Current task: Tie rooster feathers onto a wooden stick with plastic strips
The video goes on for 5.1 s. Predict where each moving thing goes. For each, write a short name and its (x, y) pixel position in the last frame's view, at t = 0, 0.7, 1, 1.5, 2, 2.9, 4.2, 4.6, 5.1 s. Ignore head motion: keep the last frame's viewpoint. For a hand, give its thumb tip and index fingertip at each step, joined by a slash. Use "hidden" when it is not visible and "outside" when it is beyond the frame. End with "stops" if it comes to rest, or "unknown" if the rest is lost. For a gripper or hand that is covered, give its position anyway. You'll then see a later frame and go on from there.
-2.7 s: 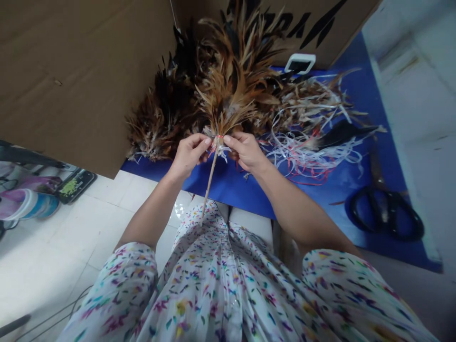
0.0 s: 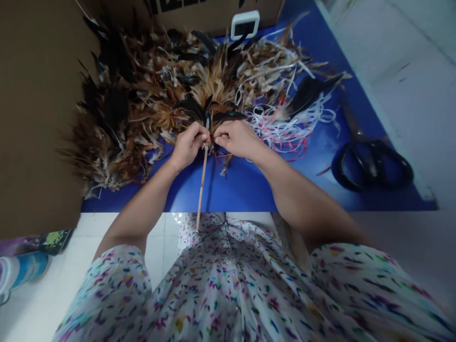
red plastic strip: (212, 140) (212, 142) (214, 143) (214, 143) (209, 146) (199, 153) (181, 139) (179, 136) (185, 134)
left hand: (213, 131)/(205, 139) (212, 138)/(207, 138) (213, 139)/(208, 139) (210, 140)/(211, 141) (207, 139)/(212, 140) (211, 140)/(209, 142) (212, 139)/(205, 138) (214, 139)/(199, 139) (209, 140)/(198, 136)

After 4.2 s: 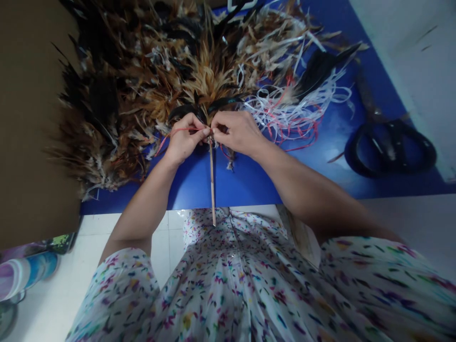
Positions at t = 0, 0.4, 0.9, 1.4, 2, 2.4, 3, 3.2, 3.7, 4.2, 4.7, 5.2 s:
wooden stick with rooster feather bundle: (208, 95) (207, 94) (207, 89) (207, 85) (205, 89) (206, 83) (204, 85) (207, 88) stops
red plastic strip: (178, 131) (176, 128) (182, 125) (188, 146) (202, 155) (205, 158) (206, 161) (205, 161) (203, 161) (203, 162) (197, 159) (190, 151)
left hand: (213, 129)/(205, 129) (214, 128)/(198, 130) (210, 131)/(197, 127) (204, 129)/(200, 123) (201, 137)/(201, 134) (201, 140)/(204, 137) (204, 141)/(208, 140) (203, 141)/(207, 140) (203, 141)/(203, 139) (202, 142)/(204, 140) (200, 137)/(203, 133) (201, 133)/(204, 130)
right hand: (214, 130)/(209, 133) (212, 131)/(209, 133) (215, 127)/(206, 128) (213, 127)/(203, 127) (207, 129)/(201, 129) (208, 131)/(201, 130) (209, 131)/(203, 132) (209, 131)/(203, 132) (210, 131)/(204, 131) (209, 130)/(203, 133) (210, 130)/(204, 131) (213, 131)/(203, 128)

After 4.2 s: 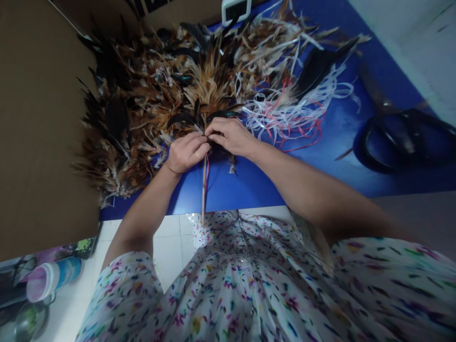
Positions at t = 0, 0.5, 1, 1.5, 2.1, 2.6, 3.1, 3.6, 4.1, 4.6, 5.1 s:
wooden stick with rooster feather bundle: (207, 99) (205, 100) (207, 99) (207, 100) (205, 104) (206, 106) (204, 106) (204, 106) (204, 104) (207, 102) (201, 78)
red plastic strip: (207, 167) (201, 165) (194, 158) (193, 159) (190, 161) (192, 161) (193, 161) (190, 163) (191, 163) (206, 140) (177, 143)
left hand: (205, 148)/(206, 146) (203, 144)/(205, 140) (203, 141)/(206, 138) (203, 141)/(205, 138) (201, 144)/(201, 139) (203, 144)/(207, 141) (203, 144)/(207, 143) (202, 143)/(206, 142) (201, 140)/(205, 141) (205, 139)/(204, 142) (200, 120)/(197, 126)
right hand: (210, 137)/(205, 140) (211, 137)/(206, 138) (214, 138)/(205, 136) (212, 137)/(207, 138) (211, 139)/(207, 140) (213, 140)/(210, 141) (210, 140)/(208, 142) (210, 137)/(210, 141) (214, 135)/(213, 138) (217, 134)/(216, 136) (207, 118)/(215, 122)

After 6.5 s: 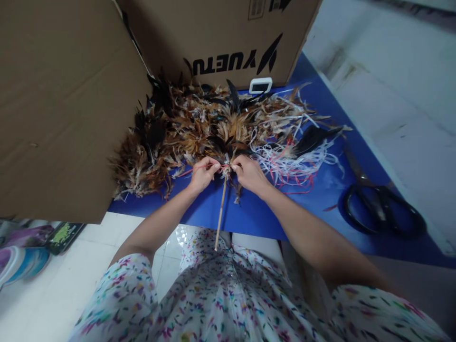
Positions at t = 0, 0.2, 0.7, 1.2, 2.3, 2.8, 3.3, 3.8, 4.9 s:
red plastic strip: (203, 167) (200, 164) (201, 164) (228, 160) (228, 170) (226, 170) (225, 171) (227, 173) (227, 174)
left hand: (224, 163)/(218, 167) (224, 162)/(218, 164) (224, 161)/(218, 165) (230, 166)/(218, 165) (226, 171)/(229, 169) (225, 171)/(227, 170) (228, 171)/(224, 171) (232, 172)/(224, 172) (228, 172)/(221, 172)
right hand: (234, 166)/(232, 168) (233, 167)/(231, 168) (230, 168)/(229, 170) (230, 171)/(230, 171) (231, 170)/(229, 171) (230, 169)/(227, 171) (229, 168)/(226, 169) (232, 168)/(223, 166) (229, 171)/(229, 174)

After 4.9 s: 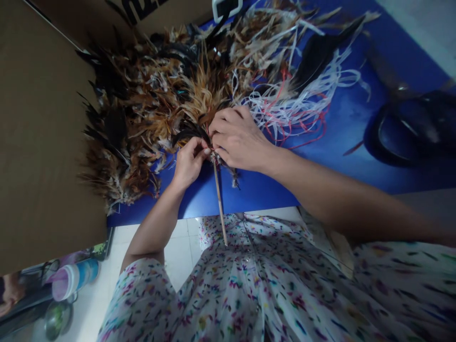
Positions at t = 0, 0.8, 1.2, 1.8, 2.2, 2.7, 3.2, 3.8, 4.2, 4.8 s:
wooden stick with rooster feather bundle: (205, 109) (205, 113) (206, 112) (206, 109) (206, 111) (206, 108) (204, 102) (194, 102) (194, 108) (194, 107)
red plastic strip: (212, 151) (208, 150) (212, 156) (210, 154) (210, 154) (210, 151) (207, 152) (206, 155) (198, 150) (197, 148)
left hand: (212, 148)/(206, 151) (212, 149)/(202, 152) (211, 151)/(202, 151) (205, 149)/(202, 150) (204, 150)/(204, 151) (204, 148)/(204, 150) (203, 148)/(203, 149) (196, 154)/(195, 152) (195, 154)/(195, 153) (193, 152)/(193, 152)
right hand: (212, 147)/(213, 151) (215, 161)/(213, 164) (213, 147)/(205, 150) (213, 147)/(205, 146) (213, 147)/(206, 145) (213, 146)/(207, 144) (210, 144)/(204, 143) (201, 143)/(194, 143) (198, 146)/(192, 147) (198, 146)/(193, 146)

